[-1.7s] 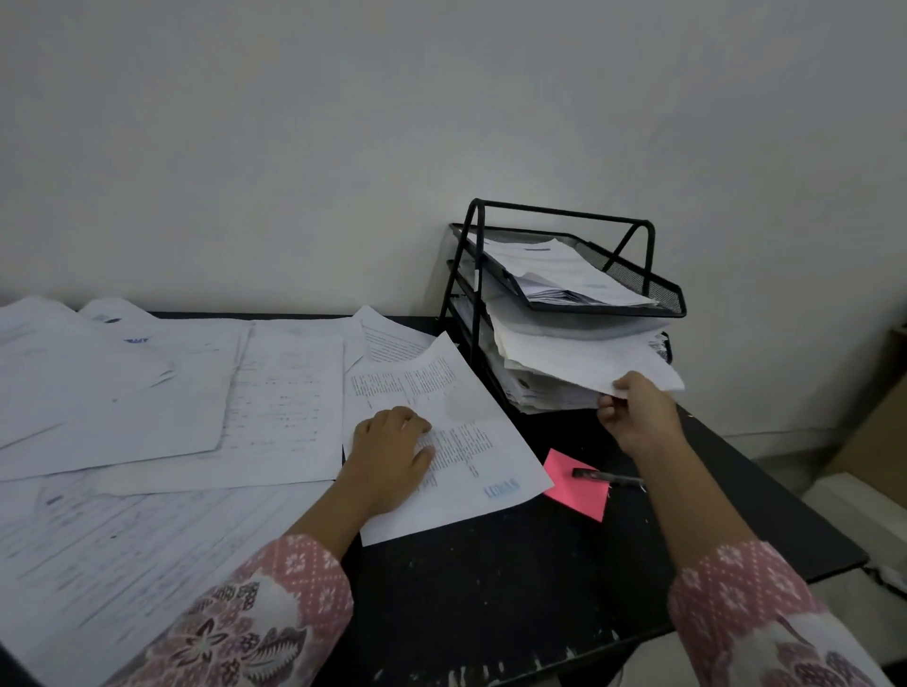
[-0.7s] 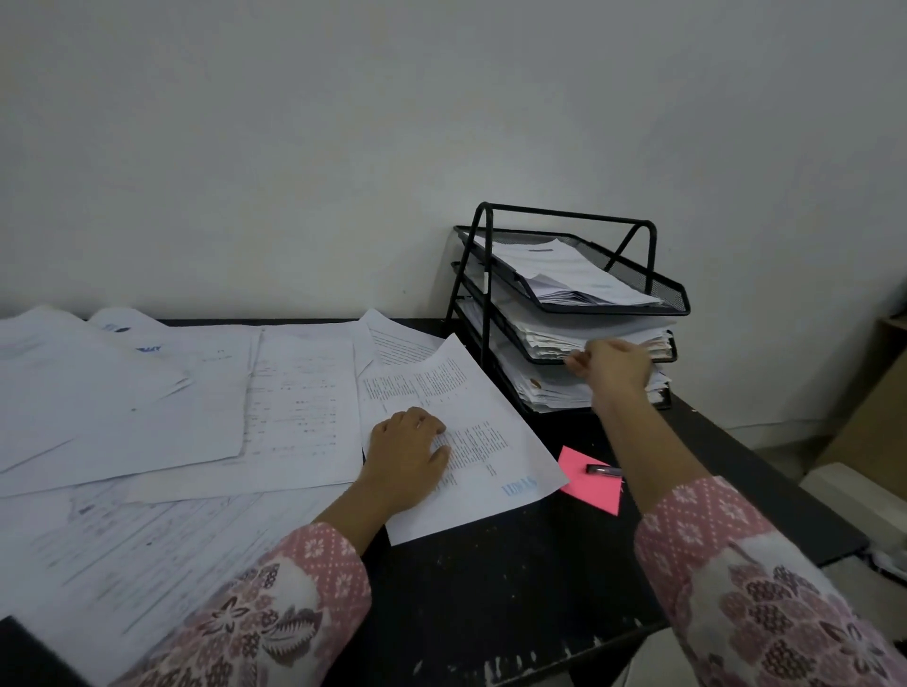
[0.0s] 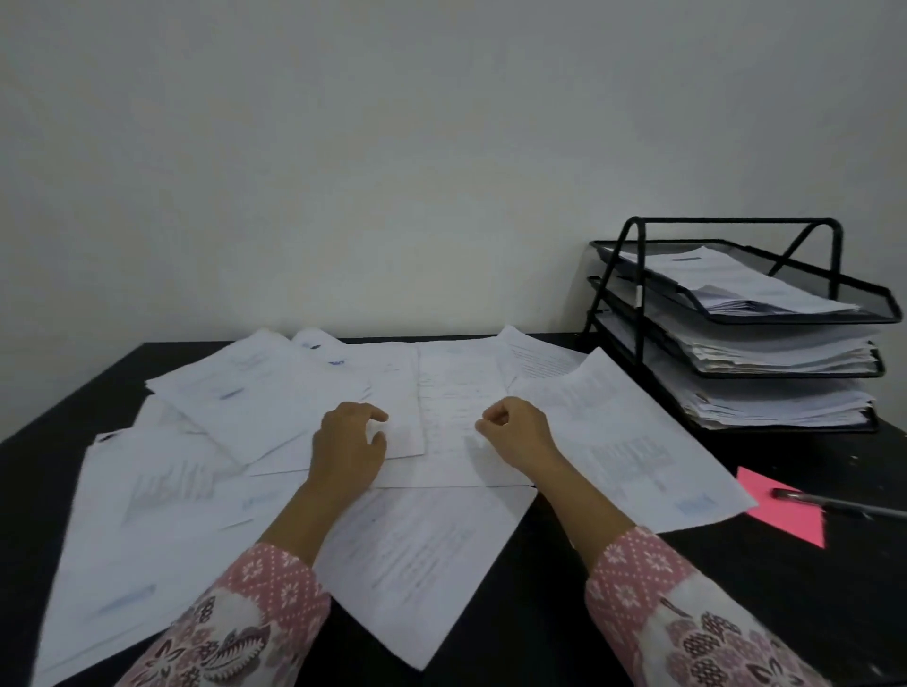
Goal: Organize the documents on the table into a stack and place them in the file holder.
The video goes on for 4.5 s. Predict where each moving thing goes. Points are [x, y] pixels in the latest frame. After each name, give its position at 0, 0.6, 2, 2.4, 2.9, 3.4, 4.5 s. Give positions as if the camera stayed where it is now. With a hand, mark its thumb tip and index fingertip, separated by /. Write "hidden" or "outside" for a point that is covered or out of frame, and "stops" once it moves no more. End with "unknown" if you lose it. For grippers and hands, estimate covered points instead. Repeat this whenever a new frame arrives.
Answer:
paper stack with dark blue signature stamp: [376, 390] [345, 407] [396, 414] [414, 428] [413, 415] [455, 440] [454, 340]
left hand: [381, 433]/[386, 421] [288, 421]/[275, 424] [342, 406]/[333, 400] [364, 471]/[363, 426] [348, 410]/[315, 395] [333, 424]/[296, 409] [302, 283]/[312, 288]
right hand: [479, 418]/[484, 414] [371, 421]/[404, 412] [468, 440]/[475, 430] [453, 409]/[475, 407] [463, 409]/[468, 385] [505, 429]/[510, 401] [519, 362]/[521, 322]

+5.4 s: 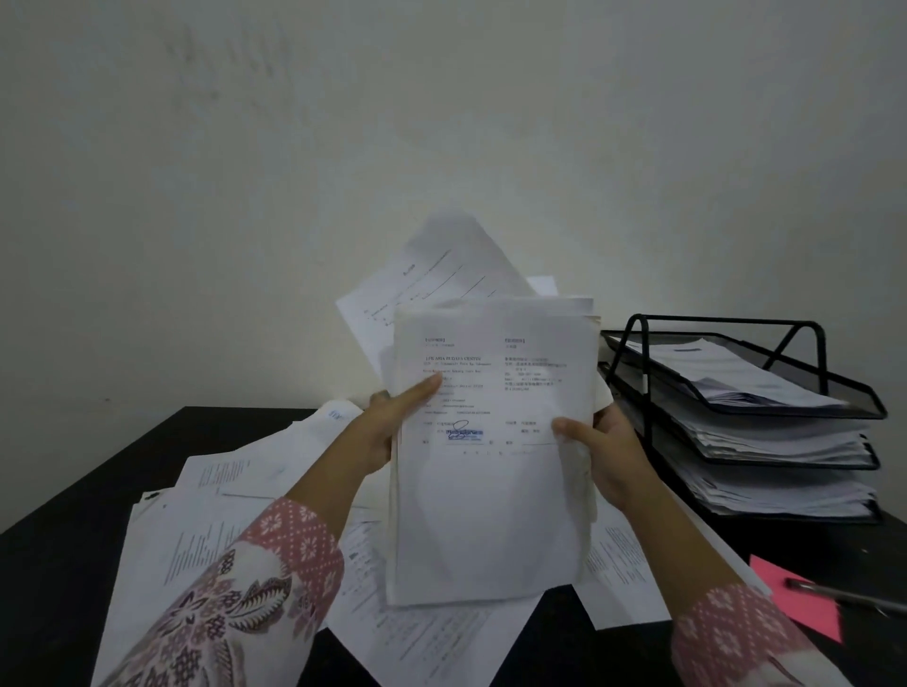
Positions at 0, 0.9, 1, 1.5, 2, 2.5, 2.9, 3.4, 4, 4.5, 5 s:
paper stack with dark blue signature stamp: [492, 446] [481, 423] [479, 422] [468, 420] [467, 419] [463, 422] [462, 421] [476, 419] [574, 443] [662, 564] [755, 559]
left hand: [446, 380]/[425, 390] [434, 372]/[426, 363] [432, 372]/[426, 364] [423, 372]/[421, 366] [423, 373]/[423, 366] [423, 368]/[416, 358] [417, 361]/[411, 357] [426, 402]/[417, 385] [505, 391]/[499, 381] [591, 502]/[580, 471] [647, 561]/[647, 540]
right hand: [555, 429]/[558, 388] [583, 421]/[575, 439] [569, 441]/[564, 447] [563, 231]/[595, 184] [557, 276]/[547, 299] [540, 330]/[574, 316] [519, 380]/[549, 354] [540, 392]/[548, 387] [650, 396]/[641, 387] [729, 517]/[722, 516] [832, 521]/[840, 511]

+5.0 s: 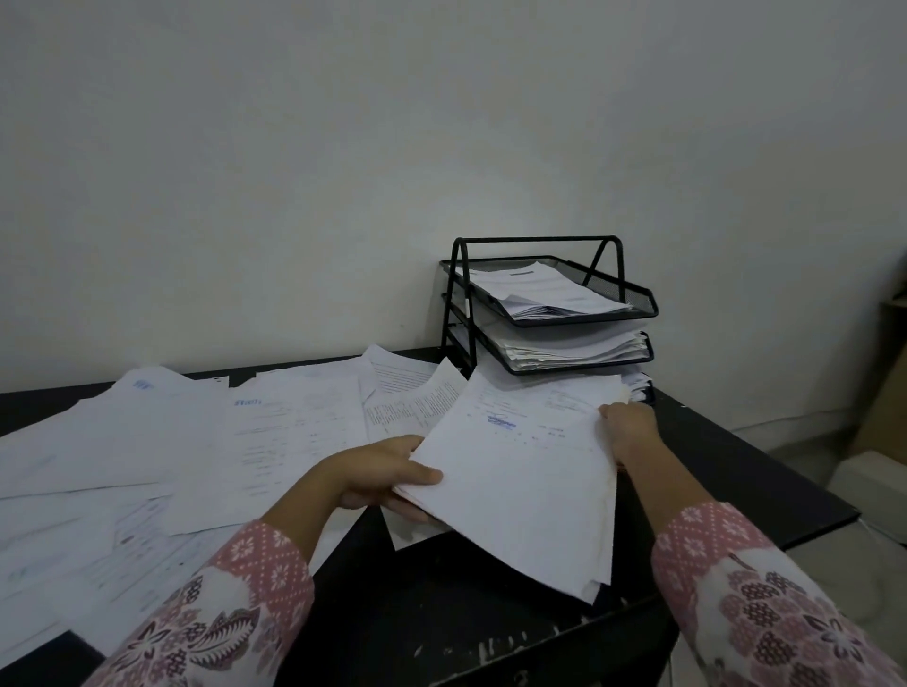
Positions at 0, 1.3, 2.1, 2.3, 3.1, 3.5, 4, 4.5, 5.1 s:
paper stack with dark blue signature stamp: [527, 456] [580, 391] stops
printed paper stack with light blue LUNAS stamp: [411, 418] [411, 418] [411, 418] [411, 418] [286, 359] [225, 359] [168, 438] [168, 450] [154, 453]
left hand: [442, 477]/[448, 457] [538, 402]/[523, 387] [458, 412]/[457, 403] [382, 432]/[381, 425] [249, 482]/[179, 456] [214, 481]/[166, 465] [192, 451]/[179, 457] [144, 476]/[128, 446] [137, 467]/[126, 449]
right hand: [606, 410]/[616, 401] [625, 396]/[632, 390] [547, 402]/[551, 411] [506, 430]/[540, 419] [466, 332]/[469, 333] [426, 357]/[425, 359] [327, 433]/[340, 423] [332, 424]/[348, 421] [311, 428]/[348, 407]

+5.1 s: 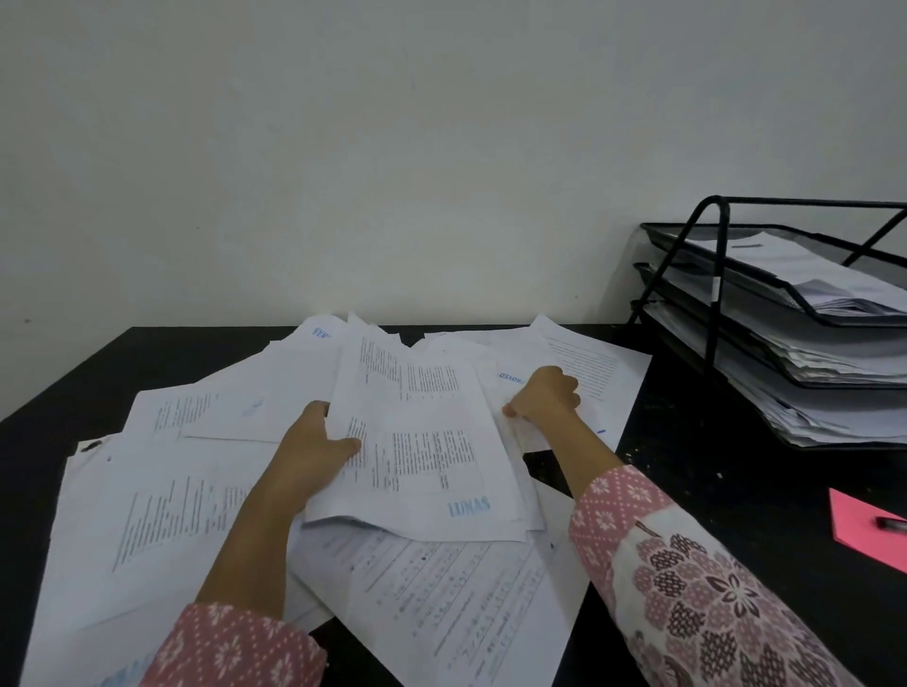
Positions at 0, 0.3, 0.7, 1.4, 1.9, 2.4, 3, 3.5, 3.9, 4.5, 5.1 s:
printed paper stack with light blue LUNAS stamp: [418, 436] [411, 402] [343, 361] [376, 370] [404, 376] [423, 382] [497, 405] [554, 436] [592, 360] [597, 264] [592, 327]
left hand: [359, 432]/[342, 410] [352, 424]/[332, 391] [297, 415]/[276, 390] [324, 415]/[303, 393] [345, 415]/[328, 389] [361, 417]/[347, 390] [425, 431]/[408, 401] [489, 435]/[462, 398] [505, 387]/[443, 370] [488, 267]/[446, 248] [483, 272]/[465, 268]
right hand: [506, 408]/[542, 388] [506, 409]/[526, 396] [497, 396]/[549, 390] [541, 374]/[556, 355] [531, 399]/[576, 386] [579, 376]/[596, 393] [625, 411]/[622, 409] [597, 439]/[595, 427] [654, 338]/[648, 306] [679, 270]/[684, 219] [654, 283]/[674, 248]

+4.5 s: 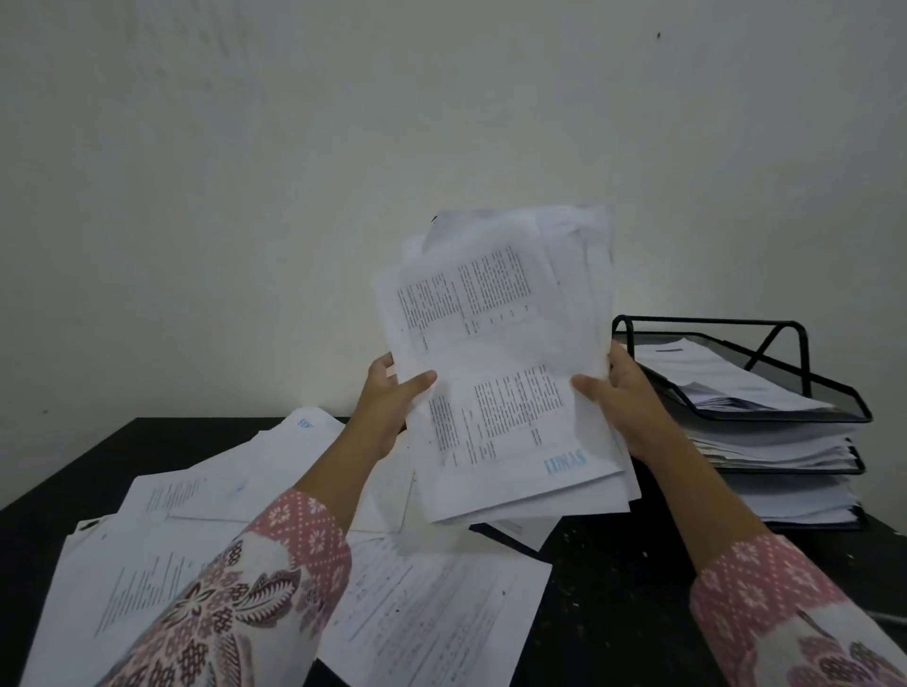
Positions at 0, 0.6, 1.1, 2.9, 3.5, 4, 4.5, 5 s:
printed paper stack with light blue LUNAS stamp: [496, 375] [486, 413] [488, 423] [641, 500] [690, 473] [704, 441] stops
left hand: [433, 372]/[405, 357] [426, 378]/[414, 374] [429, 380]/[417, 375] [612, 515]/[619, 505] [662, 508]/[684, 497] [707, 465]/[693, 448] [717, 449]/[694, 431] [711, 445]/[699, 433]
right hand: [572, 377]/[575, 339] [553, 386]/[566, 361] [561, 389]/[579, 362] [788, 476]/[782, 477] [855, 492]/[852, 492] [855, 481]/[856, 482] [832, 450]/[837, 444] [834, 470]/[836, 462]

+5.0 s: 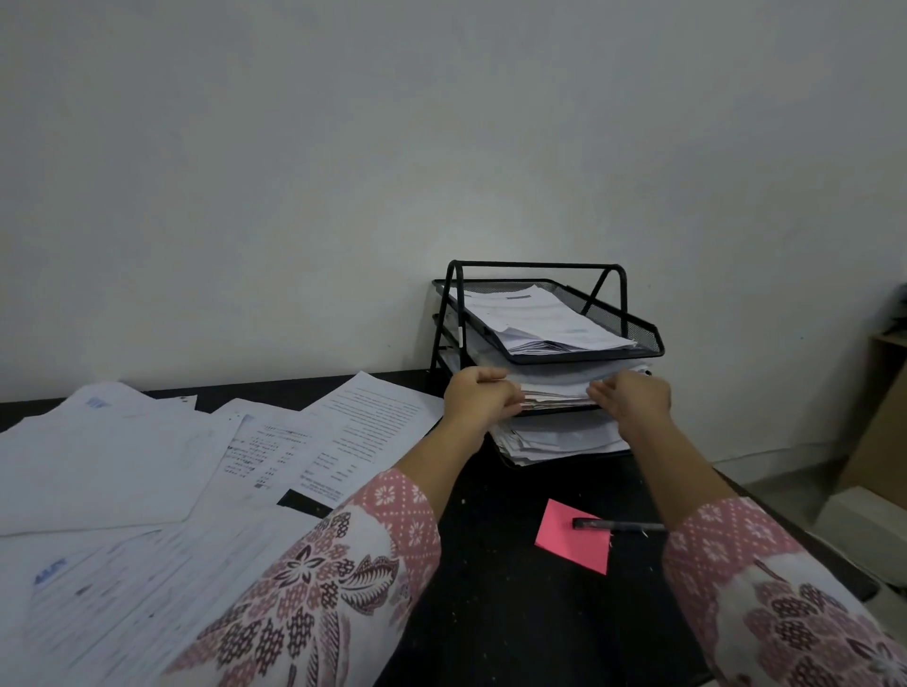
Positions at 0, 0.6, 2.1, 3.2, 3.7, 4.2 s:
printed paper stack with light blue LUNAS stamp: [558, 381] [546, 367] stops
mostly blank paper stack with faint stamp: [106, 470] [106, 470] [243, 518] [238, 490] [237, 471] [245, 495]
left hand: [516, 389]/[507, 378] [259, 482]/[258, 471] [32, 545]/[36, 519] [38, 550]/[20, 542] outside outside
right hand: [623, 403]/[631, 394] [351, 466]/[349, 459] [175, 528]/[256, 464] [223, 494]/[236, 481] [195, 511]/[218, 497] [200, 524]/[227, 500]

